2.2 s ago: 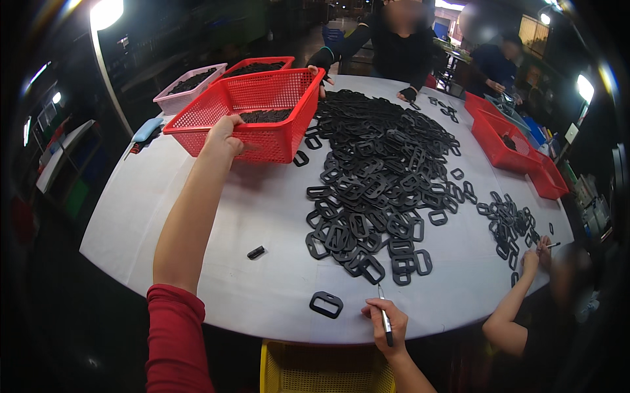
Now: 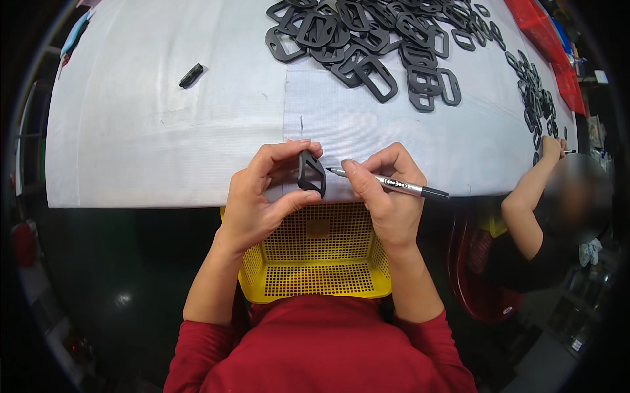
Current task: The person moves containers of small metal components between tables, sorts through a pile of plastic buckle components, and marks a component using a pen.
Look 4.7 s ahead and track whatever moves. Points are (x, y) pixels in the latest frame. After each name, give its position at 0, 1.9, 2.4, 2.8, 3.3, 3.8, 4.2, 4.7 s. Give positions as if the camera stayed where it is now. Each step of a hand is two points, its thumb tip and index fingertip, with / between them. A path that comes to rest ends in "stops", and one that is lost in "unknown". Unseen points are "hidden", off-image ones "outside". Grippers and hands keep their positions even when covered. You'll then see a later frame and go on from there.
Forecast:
black plastic buckle: (311, 174) (317, 178) (313, 176) (350, 172) (305, 183) (305, 182) (308, 185) (311, 183)
silver and black marker pen: (388, 183) (388, 184) (401, 172) (421, 170) (399, 188) (378, 180) (383, 179) (390, 177)
left hand: (319, 195)/(309, 146) (324, 205)/(313, 150) (318, 204)/(312, 138) (325, 214)/(314, 124) (314, 207)/(297, 153) (314, 208)/(296, 154) (313, 209)/(298, 157) (316, 210)/(303, 155)
right hand: (353, 166)/(369, 181) (352, 164)/(370, 182) (370, 164)/(376, 161) (371, 168)/(376, 153) (363, 166)/(372, 179) (338, 159)/(358, 178) unknown

